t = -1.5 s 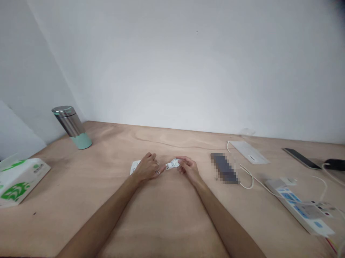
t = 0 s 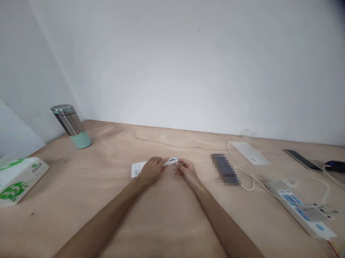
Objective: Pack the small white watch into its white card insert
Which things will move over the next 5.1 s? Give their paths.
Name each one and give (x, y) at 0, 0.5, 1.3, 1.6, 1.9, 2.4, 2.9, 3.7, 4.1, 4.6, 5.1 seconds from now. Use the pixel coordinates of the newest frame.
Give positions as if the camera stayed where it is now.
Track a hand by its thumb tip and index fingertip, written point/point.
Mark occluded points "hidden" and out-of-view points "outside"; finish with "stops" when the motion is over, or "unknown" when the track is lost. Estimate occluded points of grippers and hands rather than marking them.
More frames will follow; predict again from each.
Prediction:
white printed card insert: (138, 169) (138, 169) (138, 169) (143, 168) (152, 167) (161, 168) (160, 170) (163, 172) (165, 170) stops
left hand: (167, 166)/(168, 160) (166, 165)/(165, 163) (166, 166)/(162, 160) (160, 175)/(157, 155) (160, 173)/(159, 154) (168, 174)/(165, 159) (168, 173)/(165, 162) (169, 176)/(168, 168) (166, 175)/(171, 168) (164, 176)/(171, 166) (161, 177)/(171, 164)
right hand: (175, 163)/(174, 162) (174, 164)/(173, 158) (173, 163)/(173, 162) (176, 161)/(176, 161) (176, 162)/(174, 162) (171, 165)/(170, 161) (168, 167)/(166, 169) (168, 167)/(165, 169) (181, 163)/(180, 158) (177, 165)/(174, 159) (176, 168)/(171, 162)

